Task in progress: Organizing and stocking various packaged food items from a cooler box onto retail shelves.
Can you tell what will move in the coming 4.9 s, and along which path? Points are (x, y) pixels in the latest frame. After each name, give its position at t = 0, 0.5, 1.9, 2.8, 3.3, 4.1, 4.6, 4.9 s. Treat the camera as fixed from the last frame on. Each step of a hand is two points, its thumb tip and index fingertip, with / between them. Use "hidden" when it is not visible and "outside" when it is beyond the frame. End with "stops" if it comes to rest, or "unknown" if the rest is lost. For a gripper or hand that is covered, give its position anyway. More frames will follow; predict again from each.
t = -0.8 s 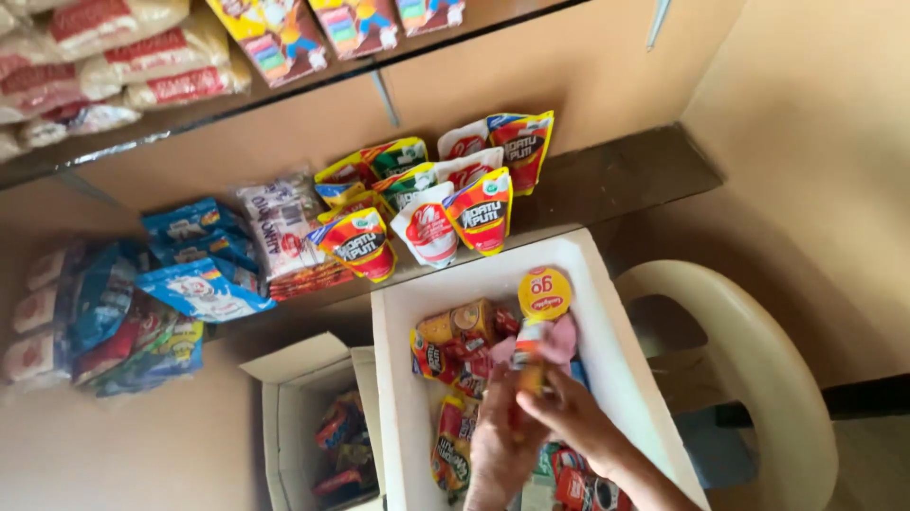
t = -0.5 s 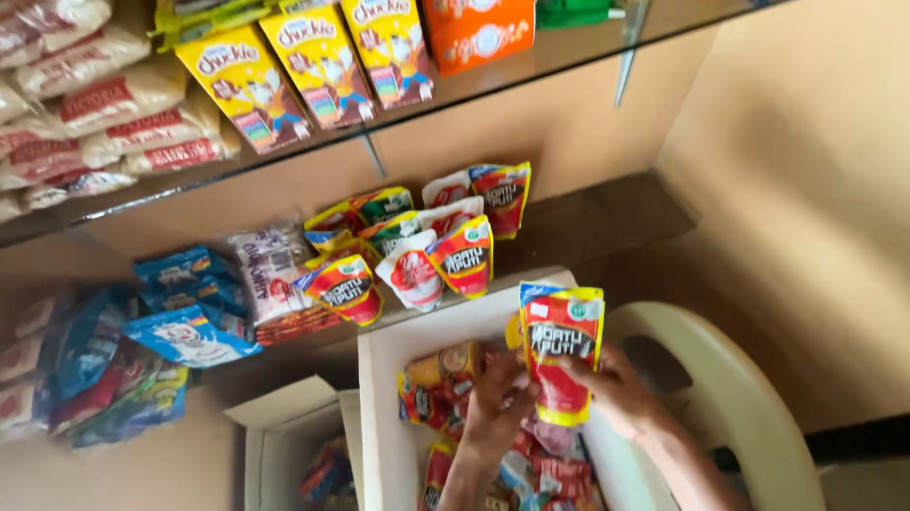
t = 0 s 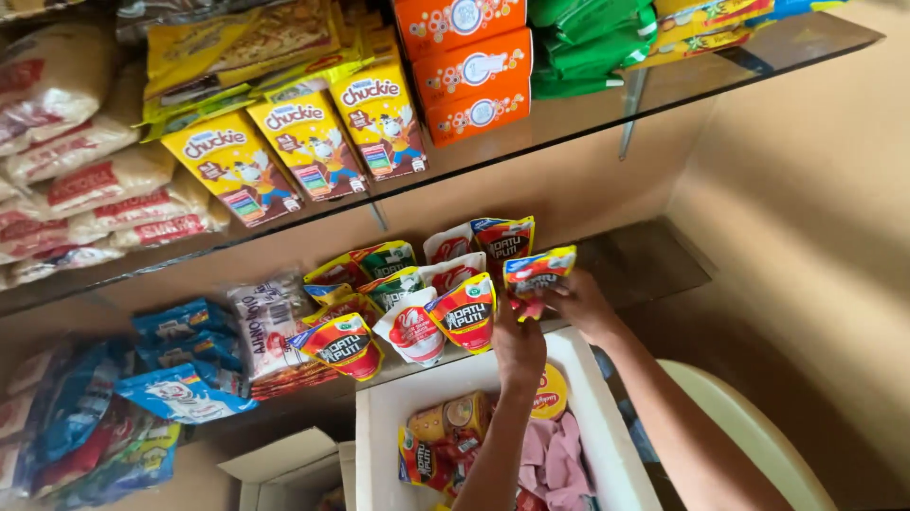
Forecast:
red and yellow Datu Puti pouch: (536, 281) (529, 257) stops
red and yellow Datu Puti pouch: hidden hidden outside outside outside outside outside (608, 339)
pink cloth: (555, 460) (555, 460) (484, 455) (522, 466) (570, 507) (526, 492) outside (574, 469)
left hand: (528, 319)/(518, 292) (522, 360)/(522, 347) (497, 508)/(491, 471) outside/(539, 510) outside/(470, 506) outside (464, 477)/(500, 470) (586, 358)/(579, 336)
right hand: (535, 296)/(528, 282) (547, 300)/(554, 285) (496, 447)/(493, 427) outside outside/(542, 497) outside outside/(537, 488) (619, 354)/(615, 344)

